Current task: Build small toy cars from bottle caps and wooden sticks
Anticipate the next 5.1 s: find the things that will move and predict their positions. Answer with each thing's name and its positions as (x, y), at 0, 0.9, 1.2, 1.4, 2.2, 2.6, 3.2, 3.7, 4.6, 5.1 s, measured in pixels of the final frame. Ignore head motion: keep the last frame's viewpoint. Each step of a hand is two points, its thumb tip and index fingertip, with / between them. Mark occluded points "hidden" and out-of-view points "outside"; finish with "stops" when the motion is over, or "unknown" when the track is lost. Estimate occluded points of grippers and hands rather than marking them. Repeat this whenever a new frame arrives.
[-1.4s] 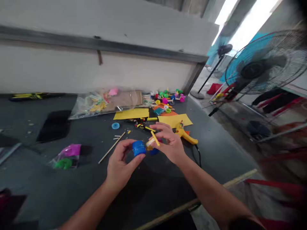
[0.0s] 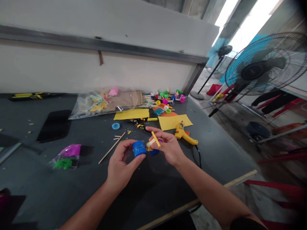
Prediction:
toy vehicle with blue bottle-cap wheels: (148, 146) (148, 146) (141, 141) (138, 140) (136, 145) (134, 149) (137, 157) (135, 155) (133, 149) (135, 146)
left hand: (142, 154)/(137, 144) (142, 153)/(136, 143) (129, 142)/(127, 135) (127, 138)/(130, 136) (135, 142)/(132, 135) (136, 144)/(134, 137) (140, 150)/(138, 141) (139, 148)/(140, 140) (134, 147)/(132, 132) (126, 139)/(127, 132)
right hand: (151, 146)/(151, 141) (150, 145)/(149, 138) (149, 148)/(152, 128) (145, 154)/(148, 130) (135, 165)/(142, 143) (134, 175)/(139, 146) (154, 143)/(138, 151) (185, 119)/(181, 117) (138, 158)/(140, 152) (141, 156)/(142, 151)

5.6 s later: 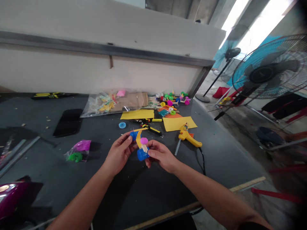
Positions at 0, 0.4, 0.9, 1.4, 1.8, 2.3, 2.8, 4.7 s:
toy vehicle with blue bottle-cap wheels: (141, 144) (141, 143) (143, 139) (143, 139) (142, 139) (138, 136) (133, 135) (133, 135)
left hand: (134, 137)/(135, 133) (135, 137)/(136, 134) (134, 139)/(134, 132) (138, 142)/(135, 134) (138, 141)/(134, 134) (133, 138)/(129, 132) (122, 137)/(124, 129) (138, 137)/(146, 125)
right hand: (148, 152)/(146, 149) (149, 149)/(148, 148) (157, 136)/(153, 138) (156, 141)/(149, 136) (158, 138)/(155, 139) (201, 120)/(197, 125) (161, 139)/(157, 142) (142, 146)/(133, 130)

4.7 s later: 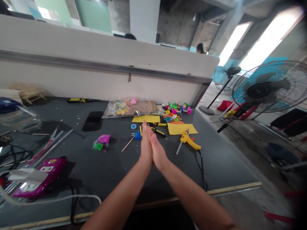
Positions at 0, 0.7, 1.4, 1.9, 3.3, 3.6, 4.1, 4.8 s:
toy vehicle with blue bottle-cap wheels: (141, 135) (143, 134) (144, 131) (147, 133) (144, 134) (144, 133) (144, 133) (142, 135)
left hand: (150, 130)/(155, 124) (137, 137)/(136, 125) (139, 136)/(136, 132) (143, 137)/(140, 133) (136, 137)/(138, 131) (136, 135)/(136, 130) (137, 133)/(138, 127) (141, 131)/(138, 127)
right hand: (153, 135)/(145, 127) (149, 137)/(150, 135) (161, 125)/(159, 127) (153, 129)/(151, 130) (156, 129)/(154, 132) (157, 129)/(157, 132) (148, 138)/(150, 129) (141, 143)/(147, 135)

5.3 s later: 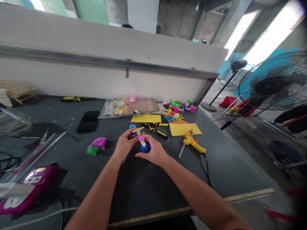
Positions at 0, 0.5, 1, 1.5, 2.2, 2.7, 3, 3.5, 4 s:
toy vehicle with blue bottle-cap wheels: (141, 140) (139, 141) (142, 145) (147, 147) (150, 144) (150, 143) (149, 144) (151, 139) (149, 138)
left hand: (141, 137)/(139, 129) (139, 137)/(138, 129) (143, 140)/(143, 131) (147, 142)/(148, 134) (147, 138)/(148, 135) (148, 139)/(149, 136) (148, 139)/(148, 136) (144, 137)/(146, 136) (147, 140)/(149, 139)
right hand: (137, 156)/(141, 137) (140, 156)/(140, 137) (146, 139)/(146, 132) (145, 140)/(145, 135) (147, 139)/(148, 132) (148, 137)/(149, 132) (147, 140)/(148, 133) (151, 134)/(153, 129) (150, 136)/(155, 126)

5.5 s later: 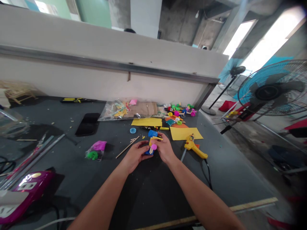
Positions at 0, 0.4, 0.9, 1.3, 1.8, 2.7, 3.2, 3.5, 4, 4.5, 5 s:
right hand: (152, 141)/(156, 134) (152, 140)/(156, 134) (152, 139)/(156, 134) (150, 140)/(154, 134) (150, 141)/(154, 135) (152, 140)/(153, 139) (152, 140)/(153, 140) (154, 139)/(156, 135) (149, 141)/(150, 138) (153, 138)/(155, 134) (152, 140)/(155, 135)

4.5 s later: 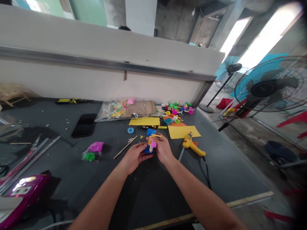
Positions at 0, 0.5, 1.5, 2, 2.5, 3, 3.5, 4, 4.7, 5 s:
toy vehicle with blue bottle-cap wheels: (151, 142) (151, 143) (151, 142) (151, 142) (148, 148) (146, 147) (146, 147) (148, 147) (146, 149) (145, 153)
left hand: (148, 145)/(150, 143) (147, 145)/(149, 144) (146, 144)/(149, 143) (143, 141)/(140, 134) (145, 142)/(144, 135) (143, 142)/(143, 135) (142, 139)/(142, 137) (143, 139)/(145, 136) (148, 143)/(149, 143) (149, 148)/(150, 146)
right hand: (151, 137)/(153, 134) (150, 139)/(152, 134) (150, 138)/(152, 135) (150, 139)/(153, 133) (146, 144)/(150, 138) (147, 143)/(151, 140) (146, 144)/(151, 140) (146, 142)/(150, 141) (150, 139)/(151, 137) (149, 147)/(146, 140)

